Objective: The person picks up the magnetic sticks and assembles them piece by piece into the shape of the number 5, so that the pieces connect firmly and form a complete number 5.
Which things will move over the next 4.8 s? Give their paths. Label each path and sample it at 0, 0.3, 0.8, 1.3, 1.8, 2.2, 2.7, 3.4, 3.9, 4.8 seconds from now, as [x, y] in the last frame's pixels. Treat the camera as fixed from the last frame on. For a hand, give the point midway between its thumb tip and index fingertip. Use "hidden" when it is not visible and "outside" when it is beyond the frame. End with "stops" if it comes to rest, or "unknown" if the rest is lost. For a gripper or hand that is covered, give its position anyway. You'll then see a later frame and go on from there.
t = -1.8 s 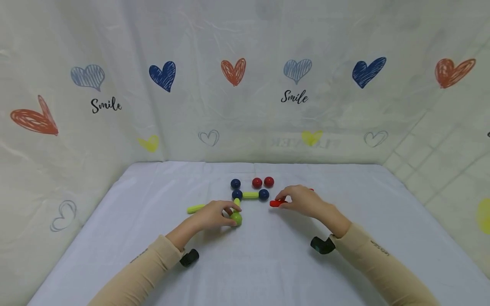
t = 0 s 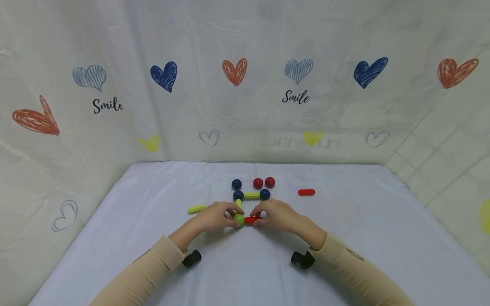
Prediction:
red magnetic ball: [269, 182] [269, 182] [269, 182] [269, 182] [270, 182] [276, 180] [279, 182] [278, 205] [273, 216] [269, 220]
right hand: [259, 222] [268, 207] [280, 178] [278, 180] [277, 183] [282, 180] [285, 183] [284, 207] [280, 218] [275, 222]

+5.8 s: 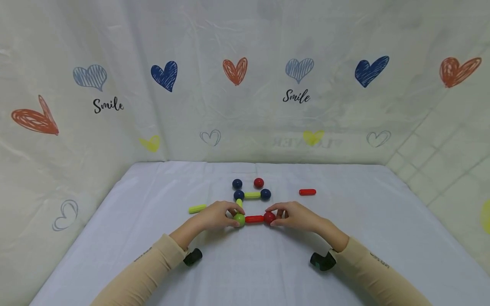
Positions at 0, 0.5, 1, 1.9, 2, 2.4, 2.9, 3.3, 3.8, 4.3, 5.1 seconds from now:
red magnetic stick: [307, 192] [307, 192] [307, 192] [304, 189] [303, 191] [297, 200] [292, 213] [290, 221] [282, 233] [278, 234] [272, 234]
right hand: [276, 219] [301, 194] [312, 192] [310, 192] [309, 193] [303, 200] [297, 213] [294, 219] [286, 229] [283, 229] [280, 223]

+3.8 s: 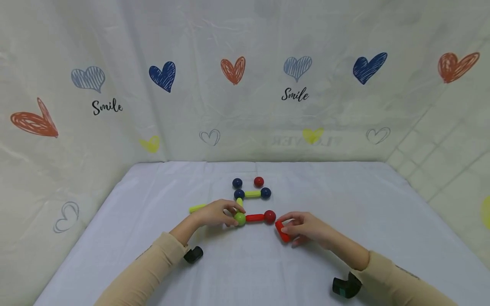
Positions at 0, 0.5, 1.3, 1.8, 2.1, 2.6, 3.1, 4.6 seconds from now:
red magnetic stick: [283, 231] [278, 233] [272, 232] stops
dark blue magnetic ball: [237, 183] [237, 183] [237, 183] [237, 183] [237, 183] [237, 183] [237, 183] [227, 182]
left hand: [248, 219] [248, 219] [248, 219] [247, 218] [244, 206] [235, 182] [240, 181] [235, 185]
right hand: [286, 227] [284, 227] [281, 221] [278, 218] stops

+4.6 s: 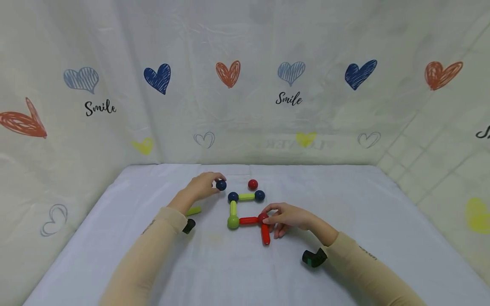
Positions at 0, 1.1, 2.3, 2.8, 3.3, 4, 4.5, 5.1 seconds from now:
dark blue magnetic ball: [221, 184] [247, 236] [259, 249] [262, 251] stops
left hand: [229, 187] [255, 240] [266, 254] [270, 256] [273, 252] [252, 227] [214, 210] [195, 214]

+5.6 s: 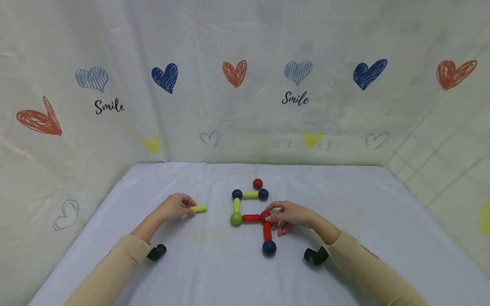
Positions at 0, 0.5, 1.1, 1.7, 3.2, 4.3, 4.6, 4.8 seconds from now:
lime green magnetic stick: [198, 209] [214, 213] [235, 240] [246, 248] [253, 249] stops
left hand: [201, 212] [216, 216] [238, 241] [249, 251] [254, 254] [258, 182] [262, 181] [263, 182]

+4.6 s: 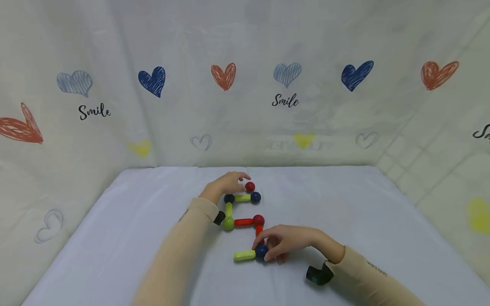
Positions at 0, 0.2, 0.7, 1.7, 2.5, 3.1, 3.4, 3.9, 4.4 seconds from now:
red magnetic ball: [250, 187] [250, 187] [250, 187] [236, 182] [212, 217] [221, 242] [224, 245] [227, 249] [227, 250]
left hand: [254, 185] [255, 185] [256, 188] [242, 186] [218, 220] [229, 244] [231, 248] [234, 251] [234, 252]

